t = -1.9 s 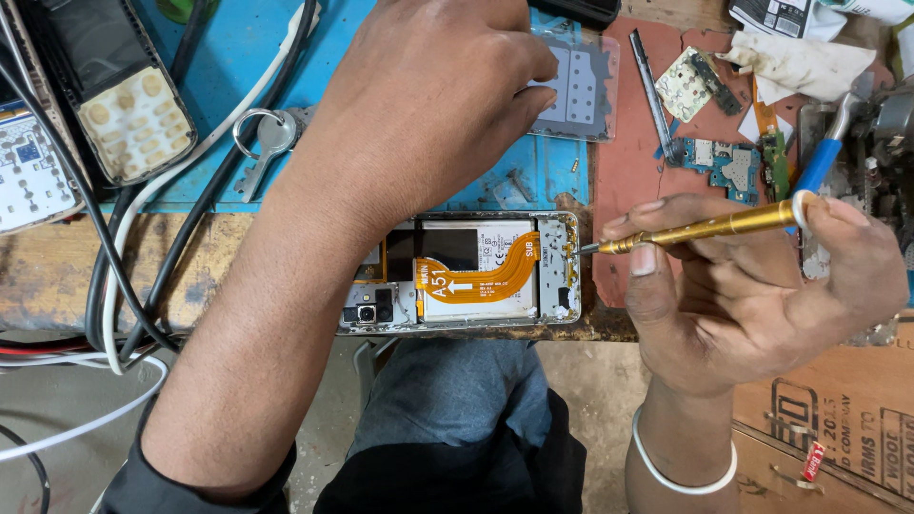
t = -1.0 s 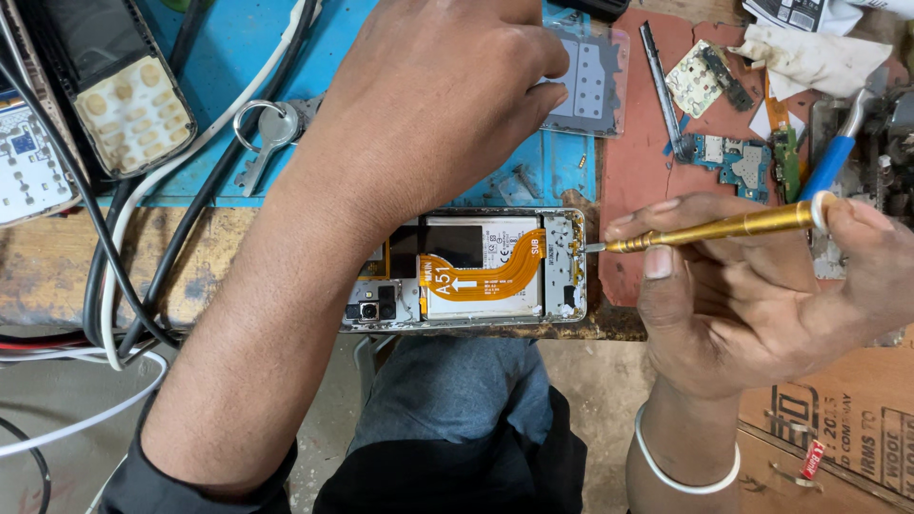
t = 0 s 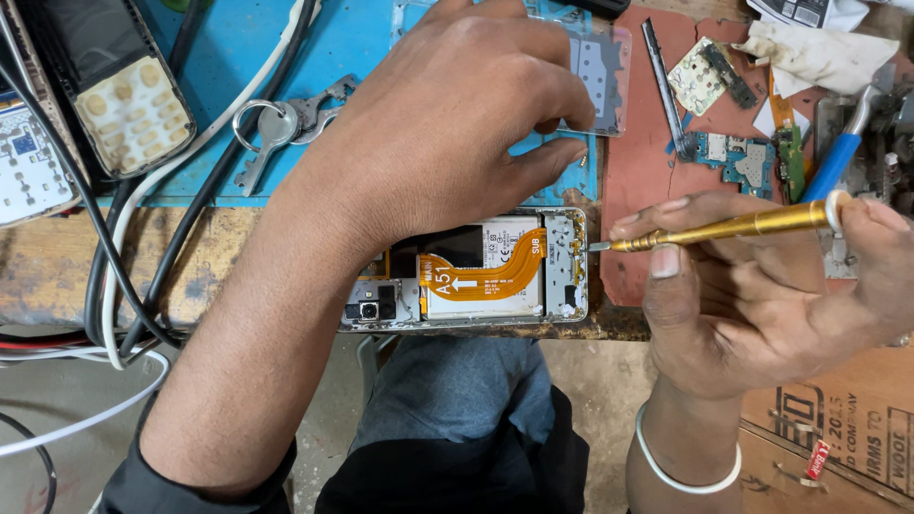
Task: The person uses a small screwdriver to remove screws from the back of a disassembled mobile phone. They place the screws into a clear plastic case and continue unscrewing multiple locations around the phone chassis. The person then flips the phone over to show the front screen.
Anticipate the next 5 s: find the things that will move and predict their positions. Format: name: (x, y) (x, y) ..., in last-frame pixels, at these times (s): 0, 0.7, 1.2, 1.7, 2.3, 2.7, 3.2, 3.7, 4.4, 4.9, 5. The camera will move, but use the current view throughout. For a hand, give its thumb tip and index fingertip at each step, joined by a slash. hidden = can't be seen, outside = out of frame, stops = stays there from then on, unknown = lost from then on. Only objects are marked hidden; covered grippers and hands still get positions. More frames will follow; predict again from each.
gold precision screwdriver: (715, 231) (790, 231) (796, 240) (678, 292) (658, 318) (643, 332) (647, 343) (627, 333) (623, 345) (652, 330) (655, 339)
left hand: (571, 152)/(573, 123) (559, 169)/(554, 144) (559, 153)/(559, 136) (500, 82)/(491, 57) (527, 66)/(516, 39) (546, 360)/(534, 318) (537, 343)/(527, 313) (544, 359)/(528, 305) (548, 359)/(530, 306) stops
right hand: (666, 237)/(799, 212) (693, 244)/(856, 215) (689, 251)/(847, 217) (640, 303)/(790, 256) (599, 320)/(752, 285) (587, 344)/(714, 326) (623, 342)/(732, 344) (599, 333)/(719, 318) (569, 332)/(697, 308) (610, 336)/(732, 331) (610, 334)/(749, 339)

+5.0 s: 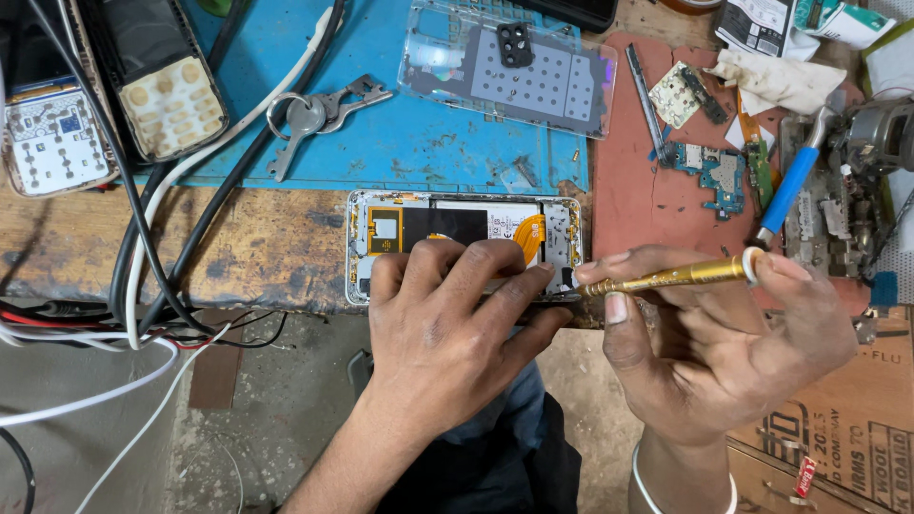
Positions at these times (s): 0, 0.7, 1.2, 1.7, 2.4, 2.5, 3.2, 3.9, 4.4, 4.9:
gold precision screwdriver: (657, 278) (635, 292) (633, 275) (653, 271) (656, 273) (661, 277) (656, 276) (689, 276) (691, 279) (665, 286)
right hand: (615, 285)/(738, 261) (603, 298)/(729, 275) (584, 293)/(714, 230) (613, 286)/(727, 250) (617, 290)/(733, 251) (617, 287)/(737, 256) (616, 291)/(735, 247) (643, 290)/(781, 265) (633, 301)/(759, 251) (629, 290)/(763, 243)

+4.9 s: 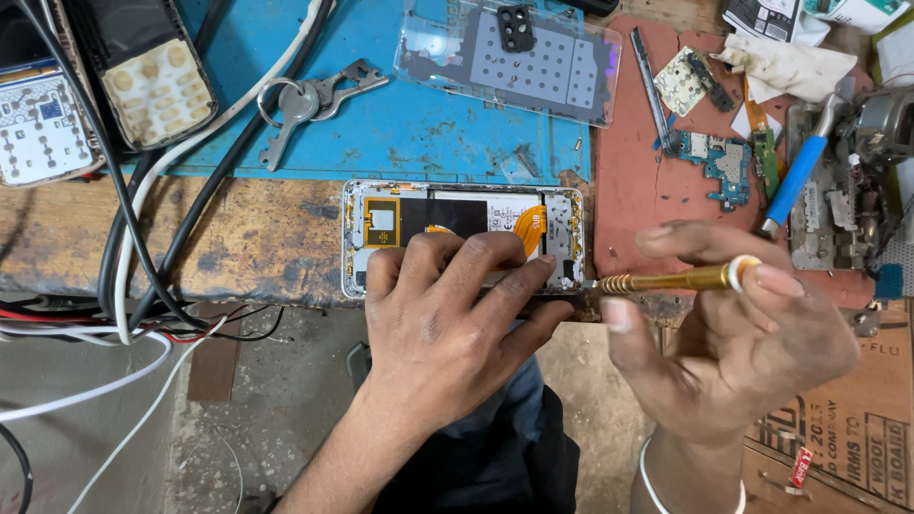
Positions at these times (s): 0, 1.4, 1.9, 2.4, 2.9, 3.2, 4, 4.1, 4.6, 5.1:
gold precision screwdriver: (668, 281) (453, 138) (420, 139) (417, 132) (429, 128) (445, 126) (496, 187) (491, 220) (461, 245) (459, 233)
left hand: (560, 312)/(546, 262) (420, 329)/(340, 265) (418, 322)/(338, 257) (419, 324)/(338, 255) (419, 318)/(342, 251) (421, 319)/(344, 253) (421, 319)/(344, 253) (422, 317)/(345, 251) (425, 324)/(347, 252) (418, 318)/(339, 254)
right hand: (630, 285)/(773, 237) (430, 175)/(508, 90) (397, 179)/(474, 87) (394, 163)/(453, 75) (417, 165)/(488, 76) (432, 158)/(508, 76) (471, 218)/(572, 123) (475, 247)/(575, 162) (445, 277)/(502, 186) (457, 256)/(500, 180)

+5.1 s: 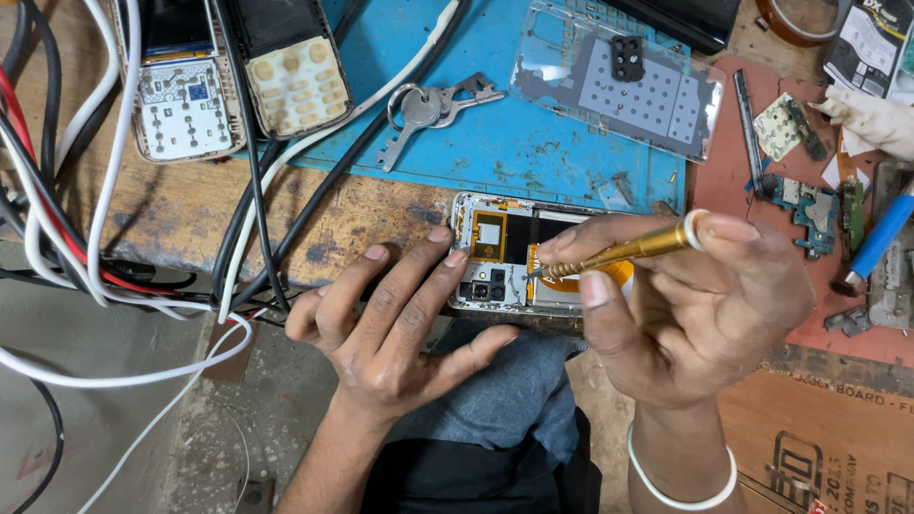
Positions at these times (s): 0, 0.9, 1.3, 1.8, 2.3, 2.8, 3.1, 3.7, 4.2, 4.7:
gold precision screwdriver: (614, 254) (619, 258) (618, 260) (623, 245) (640, 280) (618, 311) (616, 301) (609, 318) (615, 305) (623, 297)
left hand: (518, 326)/(455, 255) (489, 313)/(445, 251) stops
right hand: (589, 274)/(696, 215) (587, 281)/(727, 215) (585, 274)/(723, 212) (577, 276)/(701, 220) (577, 294)/(701, 178) (579, 331)/(709, 284) (575, 328)/(707, 287) (585, 325)/(720, 305) (583, 320)/(706, 302) (578, 316)/(732, 271)

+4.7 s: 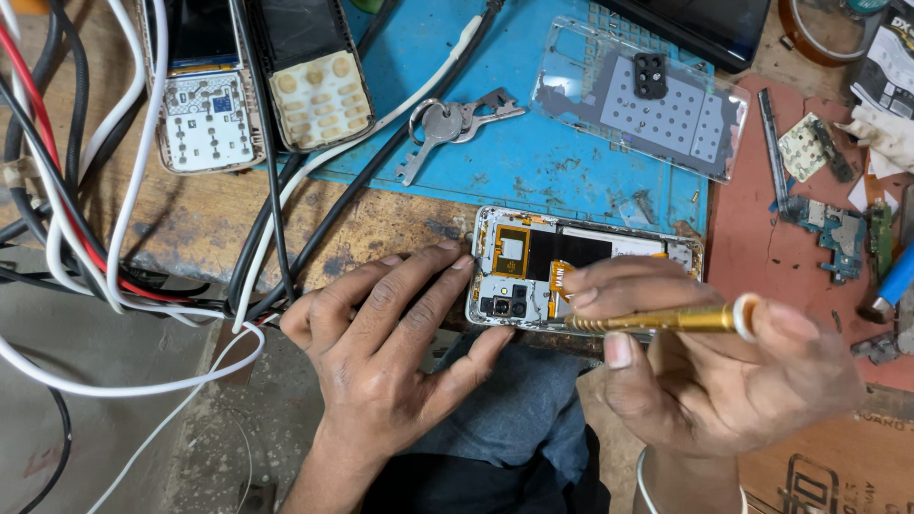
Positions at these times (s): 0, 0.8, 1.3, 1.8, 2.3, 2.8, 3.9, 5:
gold precision screwdriver: (647, 320) (664, 316) (556, 303) (555, 317) (541, 319) (536, 324) (552, 303) (605, 225)
right hand: (597, 336)/(766, 300) (616, 333)/(765, 302) (534, 318)/(634, 262) (527, 328)/(651, 292) (520, 328)/(622, 294) (503, 338)/(600, 292) (525, 327)/(629, 287) (565, 252)/(691, 232)

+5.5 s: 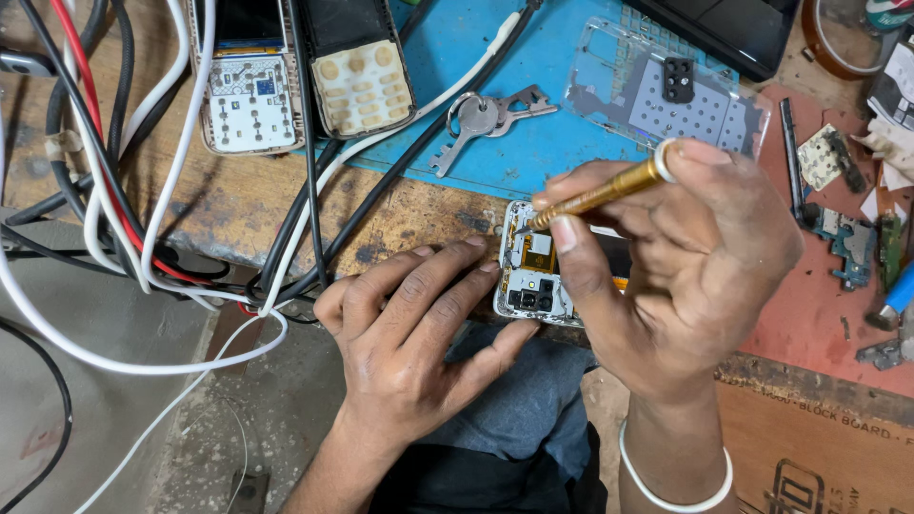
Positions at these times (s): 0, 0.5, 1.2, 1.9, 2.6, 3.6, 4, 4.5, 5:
gold precision screwdriver: (596, 196) (614, 186) (609, 191) (599, 193) (621, 172) (604, 151) (604, 157) (605, 155) (626, 153)
right hand: (572, 227)/(679, 160) (574, 214)/(703, 153) (571, 215)/(699, 150) (558, 222)/(701, 151) (584, 198)/(724, 158) (576, 181)/(693, 122) (569, 186)/(713, 122) stops

